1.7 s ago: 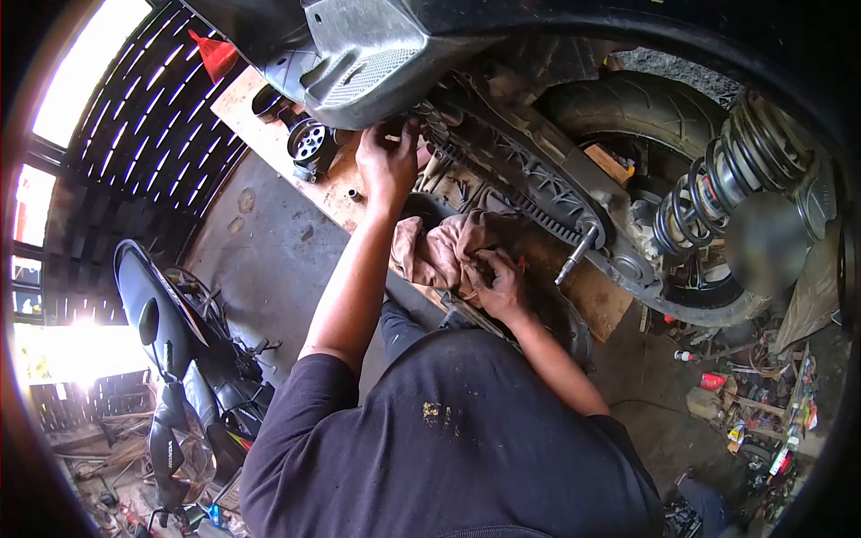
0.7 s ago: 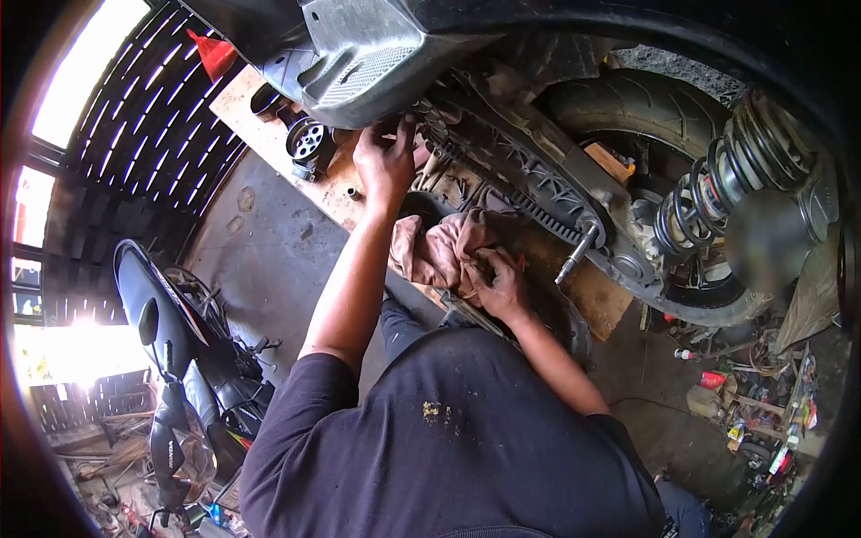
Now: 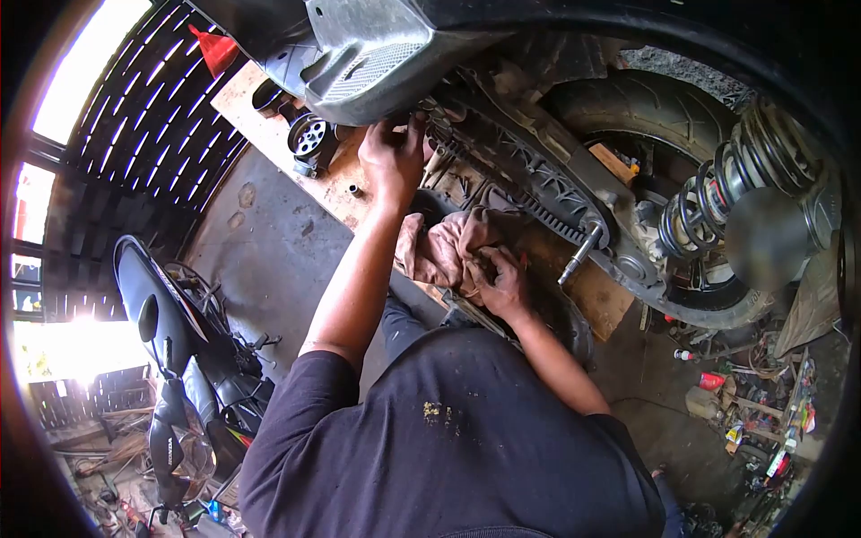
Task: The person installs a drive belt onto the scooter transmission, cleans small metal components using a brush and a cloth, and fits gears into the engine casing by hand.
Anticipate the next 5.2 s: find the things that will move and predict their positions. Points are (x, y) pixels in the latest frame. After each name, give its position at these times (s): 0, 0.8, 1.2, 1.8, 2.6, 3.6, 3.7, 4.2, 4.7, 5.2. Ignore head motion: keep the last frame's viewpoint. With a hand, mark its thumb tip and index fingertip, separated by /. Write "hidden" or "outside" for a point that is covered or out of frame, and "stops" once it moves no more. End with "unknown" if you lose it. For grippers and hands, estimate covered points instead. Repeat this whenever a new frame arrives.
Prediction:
small metal bushing: (487, 268) (483, 267) (484, 268) (476, 269) (477, 265) (442, 230) (428, 210) hidden hidden hidden
left hand: (418, 116)/(405, 115) (417, 117)/(403, 117) (390, 123)/(384, 121) (358, 196)/(355, 185) (394, 130)/(393, 123) (417, 125)/(410, 114) (413, 123)/(409, 111) (401, 123)/(406, 114) (398, 115)/(413, 116) (391, 120)/(411, 126)
right hand: (471, 267)/(479, 252) (467, 265)/(475, 254) (471, 268)/(479, 252) (467, 266)/(478, 254) (470, 264)/(480, 249) (427, 223)/(440, 203) (416, 212)/(430, 174) (412, 176)/(422, 115) (405, 182)/(426, 122) (411, 178)/(426, 120)

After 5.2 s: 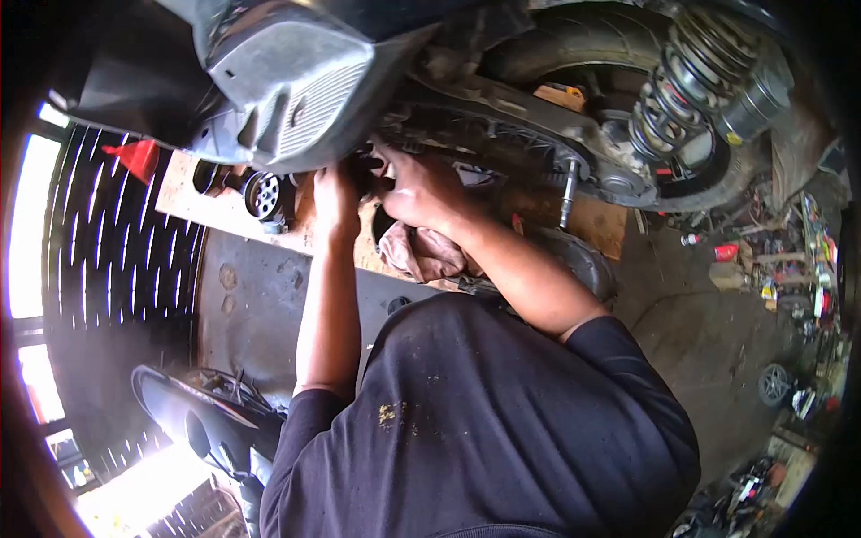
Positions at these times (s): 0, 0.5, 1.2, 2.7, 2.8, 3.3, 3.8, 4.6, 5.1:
left hand: (341, 146)/(362, 144) (357, 146)/(372, 145) (350, 140)/(366, 141) (359, 155)/(362, 153) (348, 152)/(365, 153) (361, 153)/(352, 154) (351, 140)/(371, 146) (354, 133)/(371, 146) (372, 154)/(362, 137)
right hand: (384, 192)/(374, 133) (394, 195)/(376, 127) (388, 190)/(374, 124) (382, 182)/(378, 145) (386, 180)/(381, 142) (387, 185)/(380, 146) (394, 187)/(388, 151) (456, 221)/(449, 207) (458, 229)/(451, 217)

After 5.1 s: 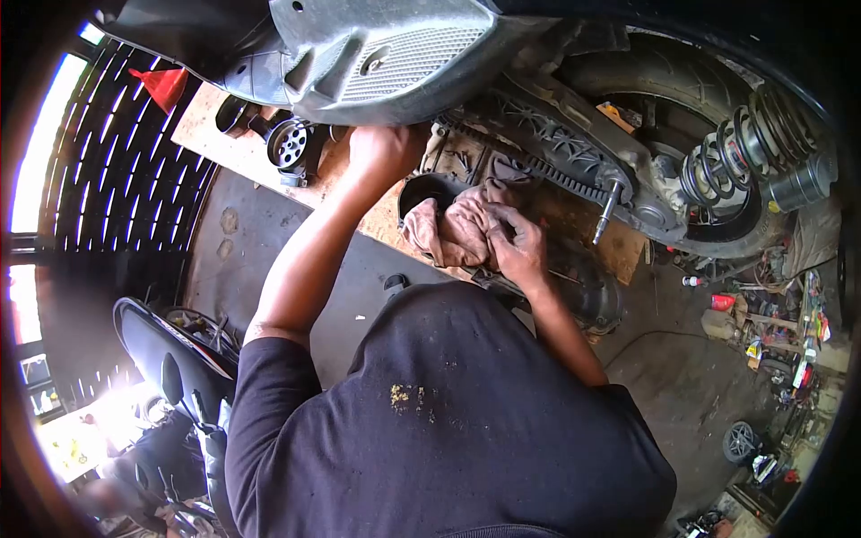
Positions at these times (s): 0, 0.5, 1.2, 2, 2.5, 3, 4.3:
small metal bushing: (504, 229) (490, 190) (474, 129) (470, 123) (465, 121) (459, 118) (548, 263)
left hand: (422, 126)/(415, 106) (410, 105)/(422, 119) (405, 106)/(414, 106) (426, 116)/(423, 103) (422, 115)/(425, 94) (422, 128)/(428, 91) (386, 168)/(378, 160)
right hand: (492, 221)/(488, 208) (476, 190)/(477, 168) (463, 125)/(472, 101) (447, 111)/(451, 97) (450, 113)/(456, 107) (447, 111)/(456, 104) (539, 256)/(541, 243)

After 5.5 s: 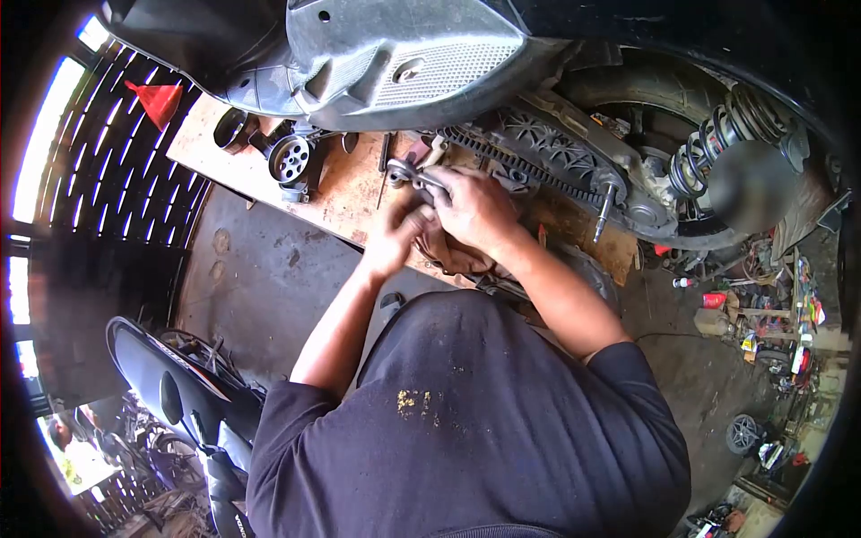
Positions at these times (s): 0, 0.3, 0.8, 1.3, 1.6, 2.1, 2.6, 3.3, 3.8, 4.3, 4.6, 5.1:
ratchet wrench: (424, 182) (427, 146) (434, 142) (466, 161) (454, 168) hidden hidden hidden hidden hidden hidden hidden
left hand: (432, 218)/(434, 200) (408, 150)/(414, 134) (420, 123)/(403, 119) (416, 128)/(419, 129) (402, 125)/(400, 136) (431, 125)/(394, 111) (417, 124)/(392, 116) (422, 129)/(385, 116) stops
right hand: (436, 189)/(431, 176) (442, 164)/(436, 146) (480, 123)/(483, 119) (456, 146)/(459, 123) (469, 128)/(459, 120) (451, 132)/(455, 114) (440, 132)/(455, 122) (437, 133)/(452, 123) (440, 133)/(453, 115) (441, 132)/(447, 95) (442, 140)/(451, 117) (439, 139)/(458, 130)

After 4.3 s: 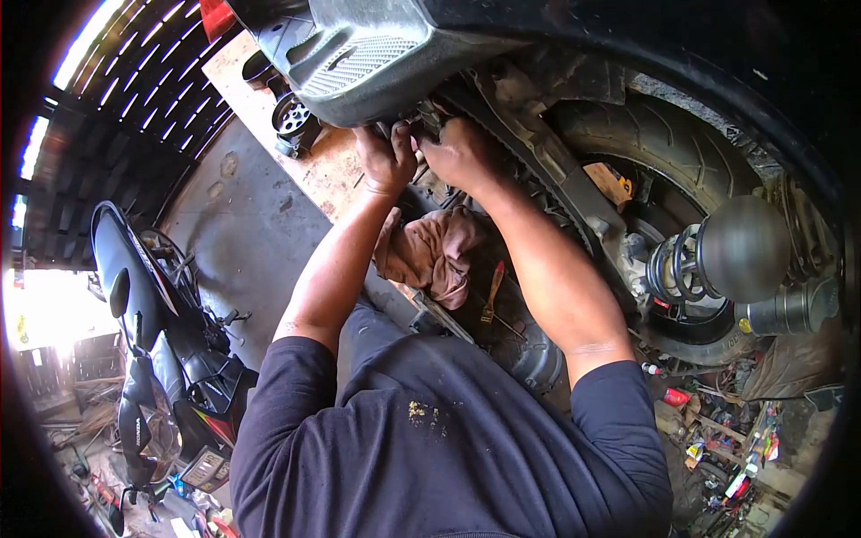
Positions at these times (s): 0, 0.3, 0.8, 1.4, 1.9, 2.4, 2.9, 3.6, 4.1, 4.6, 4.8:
ratchet wrench: hidden hidden hidden (398, 189) (404, 154) (409, 170) hidden hidden (422, 196) hidden hidden
left hand: (400, 124)/(362, 98) (402, 125)/(366, 98) (400, 126)/(366, 100) (353, 127)/(389, 123) (361, 110)/(391, 104) (380, 122)/(382, 108) (382, 123)/(366, 91) (405, 118)/(382, 100) (402, 109)/(388, 106) (398, 101)/(383, 92) (400, 102)/(384, 98)
right hand: (409, 132)/(434, 94) (411, 140)/(435, 119) (408, 138)/(438, 135) (410, 143)/(430, 129) (405, 148)/(418, 123) (420, 142)/(434, 123) (428, 145)/(432, 125) (417, 152)/(440, 122) (419, 137)/(436, 109) (416, 126)/(429, 100) (419, 132)/(432, 118)

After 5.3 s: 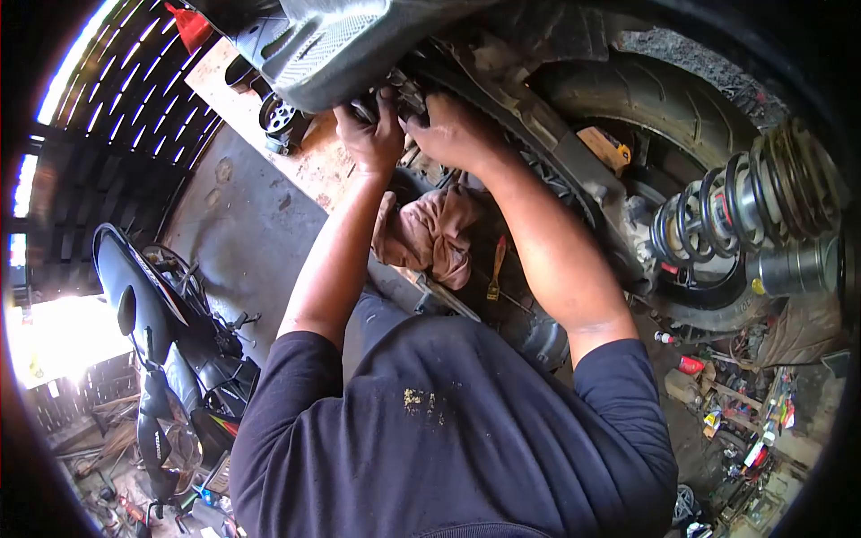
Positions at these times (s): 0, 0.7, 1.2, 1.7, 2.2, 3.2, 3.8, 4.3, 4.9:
pink cloth rag: (429, 233) (429, 233) (429, 233) (412, 221) (515, 287) (533, 310) stops
ratchet wrench: hidden (387, 139) (384, 135) (381, 136) (389, 140) (395, 143) (384, 152) (400, 144) (409, 139)
red-handled pliers: hidden hidden hidden hidden (425, 229) (429, 227) (426, 219) (394, 237) (408, 253)
small metal bushing: hidden (523, 308) (519, 282) hidden hidden hidden hidden hidden hidden
left hand: (386, 89)/(365, 88) (370, 116)/(355, 84) (372, 119)/(372, 101) (376, 119)/(377, 109) (375, 122)/(381, 112) (389, 113)/(387, 99) (384, 124)/(385, 122) (368, 94)/(393, 100) (366, 94)/(390, 99)
right hand: (408, 123)/(423, 109) (522, 302)/(529, 290) (514, 274)/(524, 268) (442, 242)/(469, 225) (565, 311)/(582, 286) (426, 243)/(449, 236) (417, 231)/(445, 235) (395, 244)/(403, 257) (425, 254)/(428, 244)

